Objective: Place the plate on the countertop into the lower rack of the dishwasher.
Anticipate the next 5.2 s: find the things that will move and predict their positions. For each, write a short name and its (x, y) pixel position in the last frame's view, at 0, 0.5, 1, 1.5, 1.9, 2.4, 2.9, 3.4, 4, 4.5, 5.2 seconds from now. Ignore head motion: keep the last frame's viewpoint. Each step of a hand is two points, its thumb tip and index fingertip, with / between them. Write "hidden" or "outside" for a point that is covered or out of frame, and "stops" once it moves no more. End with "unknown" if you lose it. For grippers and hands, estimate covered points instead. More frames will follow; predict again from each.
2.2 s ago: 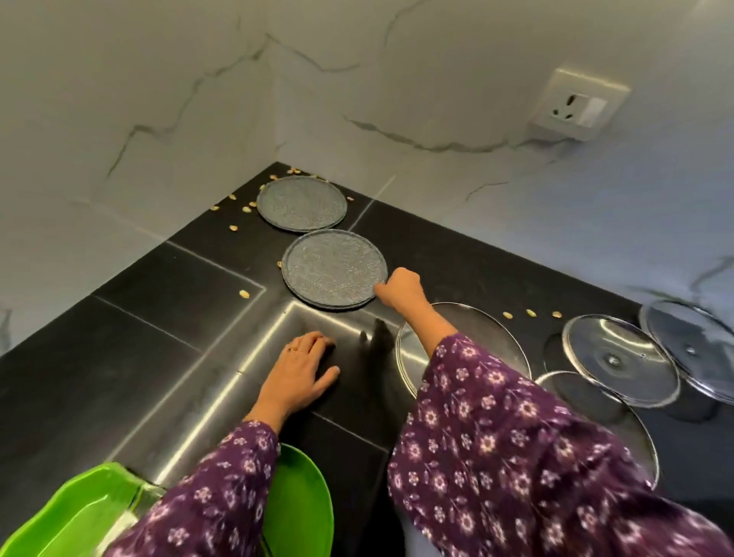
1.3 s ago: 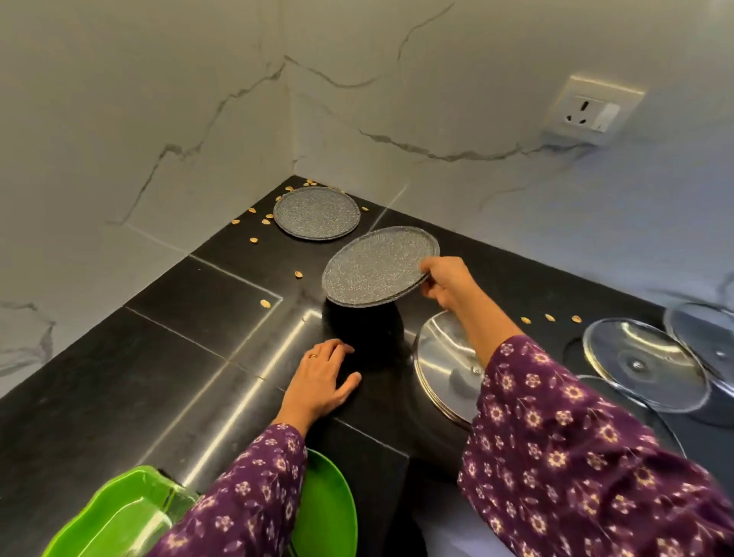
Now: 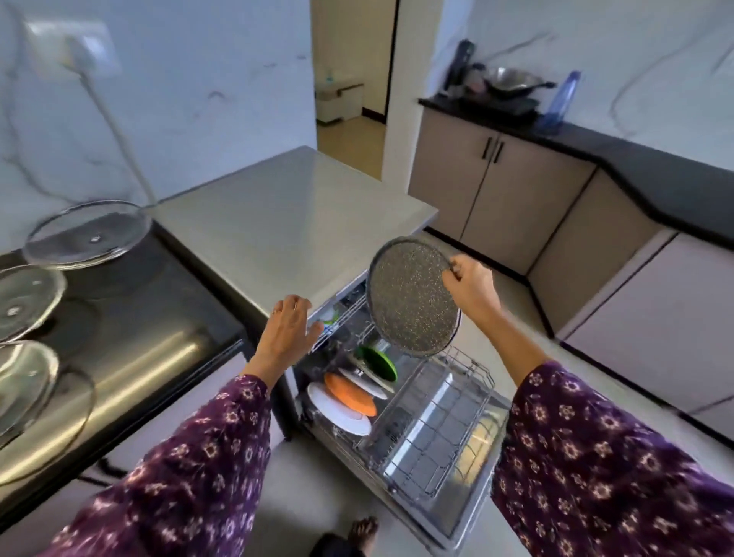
grey speckled plate: (413, 296) (414, 329) (392, 342) (391, 364) (392, 362) (386, 339) (386, 350) stops
left hand: (318, 329)/(304, 323) (361, 270)/(352, 255) (370, 268)/(360, 254) (368, 268)/(359, 254) (369, 268)/(359, 253) (367, 267)/(356, 256) (242, 350)/(230, 331) outside outside outside outside
right hand: (449, 272)/(444, 272) (420, 302)/(419, 299) (394, 313)/(395, 315) (390, 336)/(390, 327) (390, 329)/(387, 317) (390, 316)/(386, 313) (312, 329)/(309, 320) outside outside outside outside

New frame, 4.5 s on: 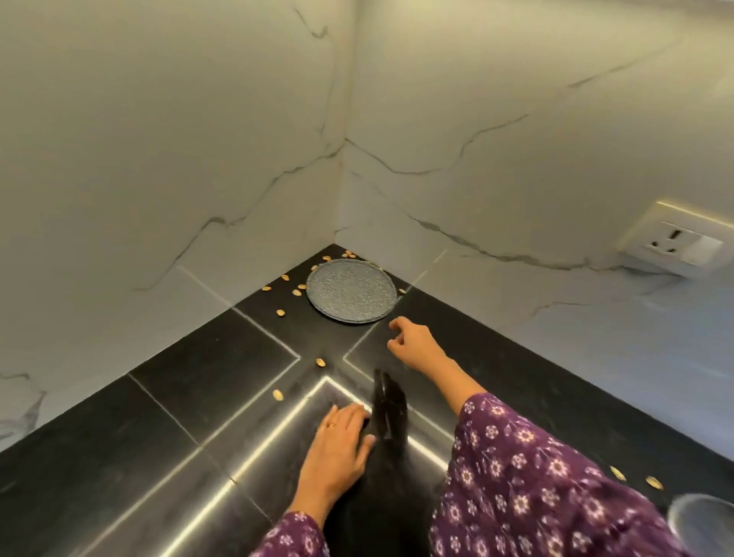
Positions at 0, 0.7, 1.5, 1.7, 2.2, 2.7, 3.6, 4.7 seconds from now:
grey speckled plate: (351, 291) (359, 305) (388, 358) (409, 353) (685, 466) hidden hidden outside
left hand: (373, 441)/(372, 422) (372, 439)/(372, 421) (369, 435)/(367, 417) (370, 434)/(367, 414) (426, 407)/(412, 428) outside unknown
right hand: (394, 344)/(393, 328) (369, 329)/(382, 332) (434, 370)/(435, 364) (458, 352)/(454, 348) outside unknown

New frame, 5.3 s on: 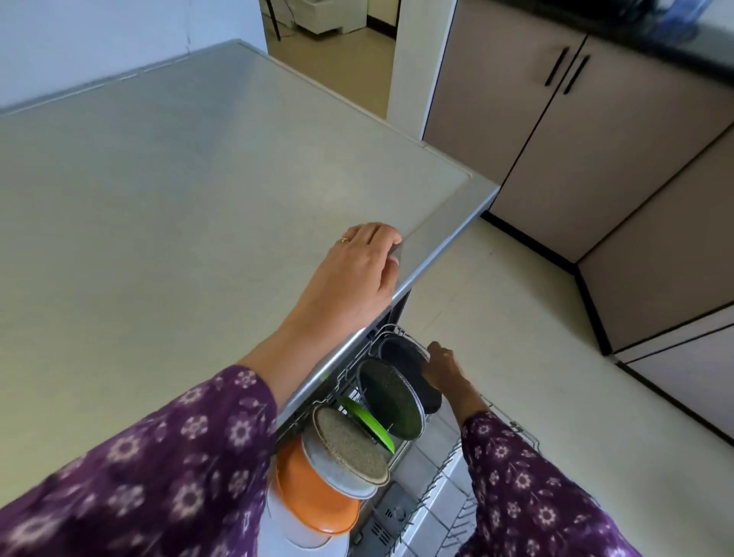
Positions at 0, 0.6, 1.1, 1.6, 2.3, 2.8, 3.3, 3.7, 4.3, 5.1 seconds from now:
grey speckled plate: (411, 370) (417, 385) stops
round green plate: hidden hidden hidden hidden hidden hidden hidden outside (468, 525) outside
left hand: (387, 253)/(391, 246) (98, 527)/(116, 451) unknown
right hand: (428, 361)/(432, 354) (352, 458)/(345, 450) unknown

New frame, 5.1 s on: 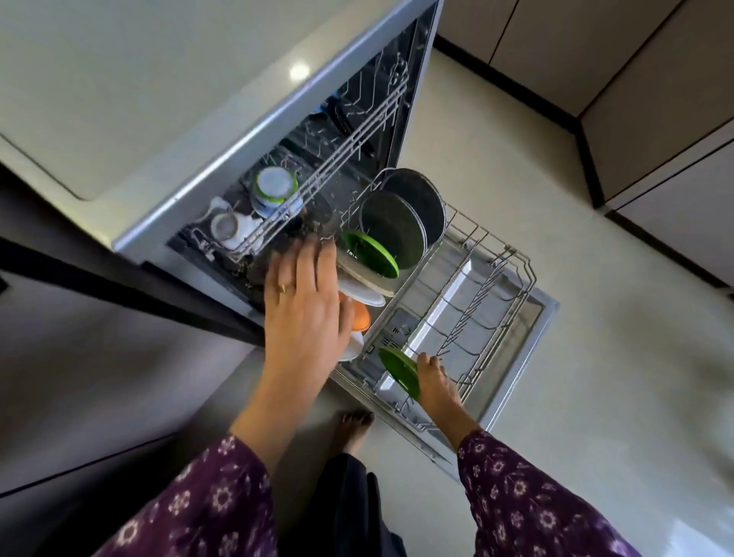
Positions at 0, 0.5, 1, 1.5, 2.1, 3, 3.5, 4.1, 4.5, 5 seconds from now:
round green plate: (401, 371) (390, 384) (391, 379) (381, 390) (383, 395) (394, 384) (395, 393) (394, 374) (397, 380) (392, 376)
left hand: (339, 300)/(322, 248) (352, 414)/(347, 389) (358, 395)/(351, 375) (363, 377)/(356, 360) (362, 379)/(356, 363) (372, 363)/(366, 347) (374, 367)/(367, 353) (369, 363)/(363, 348) (357, 368)/(351, 355) (374, 357)/(366, 342)
right hand: (419, 386)/(420, 357) (420, 407)/(412, 382) (420, 428)/(416, 397) (409, 417)/(404, 385) (402, 435)/(404, 393) (420, 440)/(417, 406) (419, 436)/(417, 413) (409, 426)/(414, 399) (413, 441)/(414, 408) (400, 402)/(406, 373)

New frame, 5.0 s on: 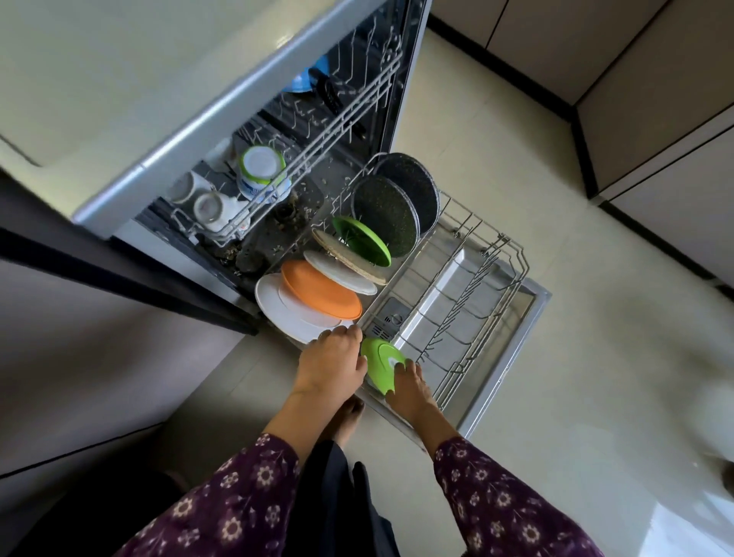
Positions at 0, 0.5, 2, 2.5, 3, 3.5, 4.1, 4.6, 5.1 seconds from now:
green leaf-shaped plate: hidden hidden hidden hidden hidden outside (486, 299) (435, 203) (374, 205)
left hand: (364, 345)/(356, 330) (144, 375)/(140, 344) unknown
right hand: (390, 391)/(397, 362) (252, 337)/(269, 337) unknown

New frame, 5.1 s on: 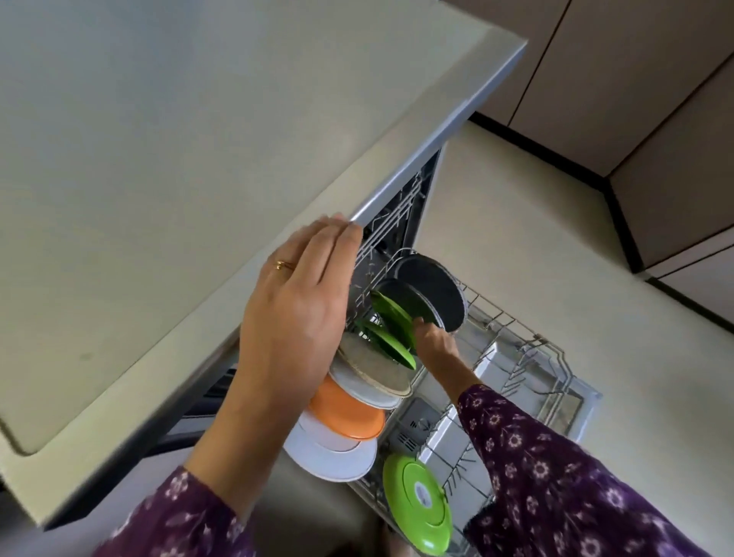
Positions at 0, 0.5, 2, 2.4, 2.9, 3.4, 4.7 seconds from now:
green leaf-shaped plate: (396, 318) (388, 322) hidden hidden hidden hidden (401, 487)
left hand: (335, 259)/(349, 228) (340, 254)/(350, 227) outside unknown
right hand: (422, 331)/(420, 318) (409, 334)/(407, 323) outside unknown

